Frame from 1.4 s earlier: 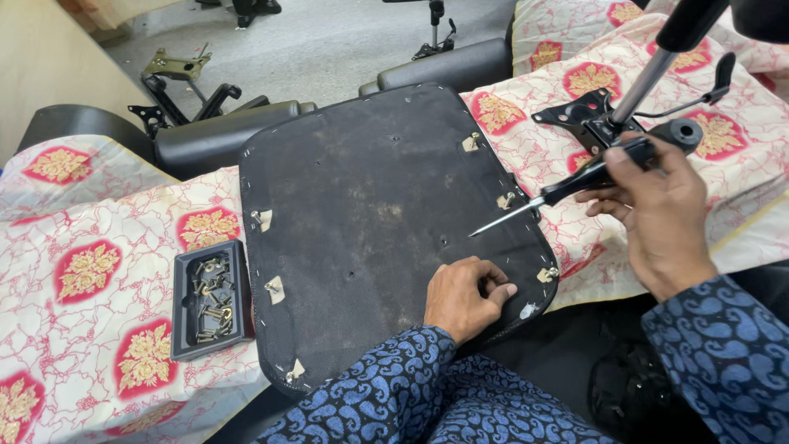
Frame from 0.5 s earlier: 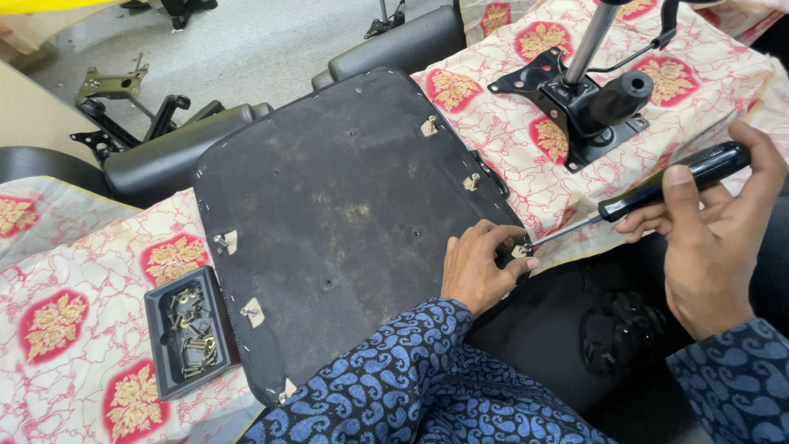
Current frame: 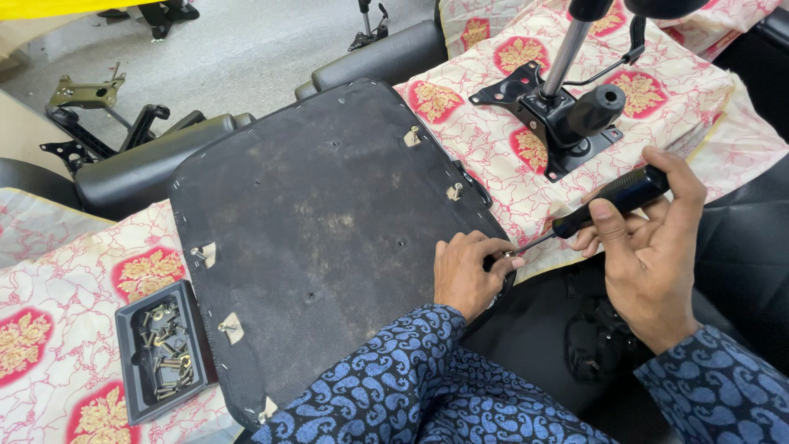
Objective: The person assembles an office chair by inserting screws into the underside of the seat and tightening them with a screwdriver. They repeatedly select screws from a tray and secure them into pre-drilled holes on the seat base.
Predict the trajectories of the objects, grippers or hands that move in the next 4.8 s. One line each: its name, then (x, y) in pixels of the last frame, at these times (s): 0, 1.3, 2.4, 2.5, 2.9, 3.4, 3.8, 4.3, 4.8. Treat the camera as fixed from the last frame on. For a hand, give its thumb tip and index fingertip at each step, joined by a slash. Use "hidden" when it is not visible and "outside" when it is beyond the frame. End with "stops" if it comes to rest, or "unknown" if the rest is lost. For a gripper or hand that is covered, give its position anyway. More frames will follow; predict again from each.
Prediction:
black-handled screwdriver: (594, 212) (565, 205) (557, 208) (555, 207) (553, 208) (549, 208) (560, 203) (558, 211) (554, 213)
right hand: (595, 209)/(650, 159) (562, 208)/(593, 145) (548, 205)/(567, 152) (556, 197)/(570, 144) (560, 200)/(571, 158) (569, 198)/(575, 151) (581, 185)/(582, 146) (565, 187)/(569, 151) (555, 197)/(568, 159)

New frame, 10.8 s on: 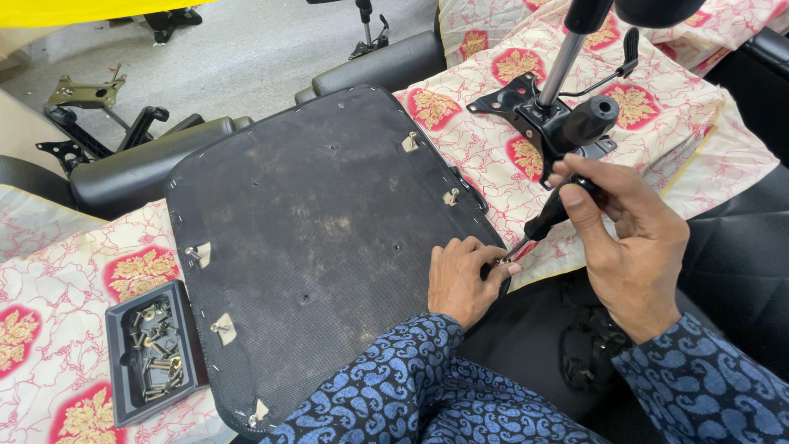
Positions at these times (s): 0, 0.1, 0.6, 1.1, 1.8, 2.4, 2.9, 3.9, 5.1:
right hand: (566, 192)/(568, 159) (555, 191)/(565, 159) (565, 190)/(574, 157) (573, 195)/(573, 157) (560, 192)/(571, 168) (564, 186)/(572, 163) (561, 185)/(566, 154) (596, 187)/(588, 147) (576, 183)/(567, 146)

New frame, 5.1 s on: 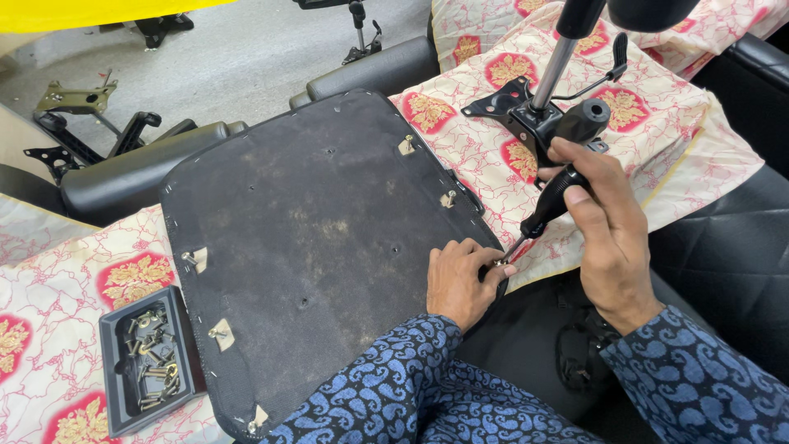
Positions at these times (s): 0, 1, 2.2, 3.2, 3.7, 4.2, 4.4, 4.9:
right hand: (569, 187)/(559, 152) (544, 192)/(555, 161) (558, 185)/(556, 162) (557, 192)/(558, 153) (566, 190)/(560, 151) (573, 192)/(567, 145) (545, 190)/(550, 158) (563, 188)/(559, 148)

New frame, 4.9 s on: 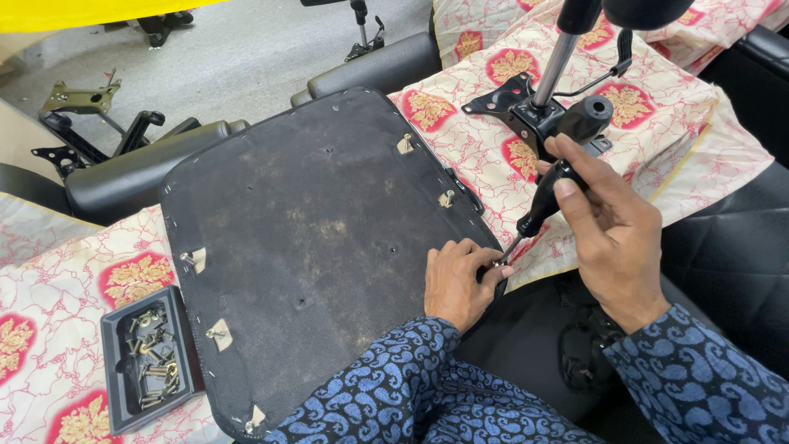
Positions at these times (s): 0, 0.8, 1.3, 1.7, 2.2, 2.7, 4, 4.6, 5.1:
right hand: (564, 188)/(560, 147) (537, 196)/(549, 169) (546, 186)/(547, 156) (561, 192)/(549, 156) (551, 186)/(550, 158) (547, 188)/(553, 158) (569, 189)/(550, 158) (572, 187)/(565, 149) (569, 182)/(561, 152)

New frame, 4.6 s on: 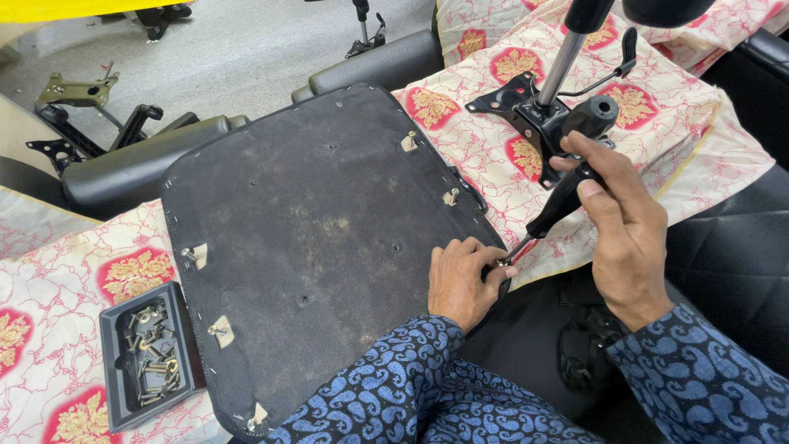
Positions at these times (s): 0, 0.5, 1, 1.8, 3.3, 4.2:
right hand: (583, 185)/(577, 147) (581, 180)/(573, 150) (576, 178)/(568, 151) (564, 189)/(563, 148) (565, 186)/(570, 167) (564, 199)/(570, 169)

